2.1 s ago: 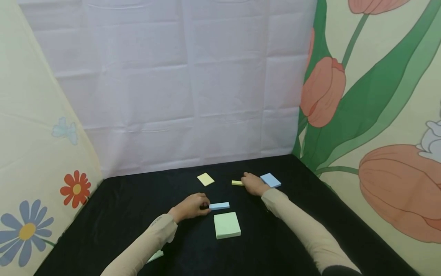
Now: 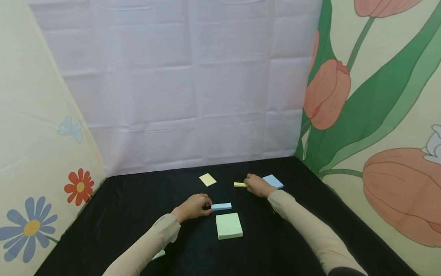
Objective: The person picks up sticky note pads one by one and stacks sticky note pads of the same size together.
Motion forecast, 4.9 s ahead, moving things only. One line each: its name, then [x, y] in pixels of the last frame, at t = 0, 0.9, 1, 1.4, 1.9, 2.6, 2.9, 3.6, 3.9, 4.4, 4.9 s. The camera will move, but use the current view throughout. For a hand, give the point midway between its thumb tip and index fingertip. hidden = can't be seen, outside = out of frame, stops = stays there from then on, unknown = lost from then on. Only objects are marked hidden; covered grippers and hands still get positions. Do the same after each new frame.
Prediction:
narrow yellow sticky note pad: [242, 185] [242, 187] [242, 187] [242, 188] [242, 189] [240, 191] [238, 193] [230, 198] [227, 199] [223, 204] [223, 205]
right hand: [256, 187] [255, 188] [255, 189] [255, 190] [256, 191] [253, 193] [252, 195] [243, 199] [239, 201] [236, 205] [235, 206]

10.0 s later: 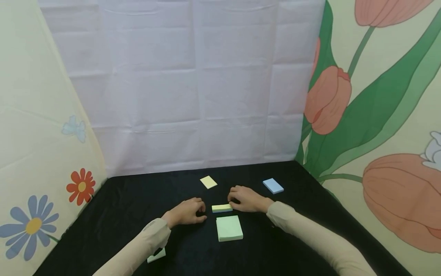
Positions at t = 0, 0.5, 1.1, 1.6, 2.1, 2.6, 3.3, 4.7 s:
left hand: [214, 216] [212, 217] [205, 219] [199, 221] [192, 223] [188, 225] [179, 234] [170, 243]
right hand: [238, 204] [241, 201] [248, 198] [252, 197] [254, 196] [260, 195] [269, 195] [280, 187]

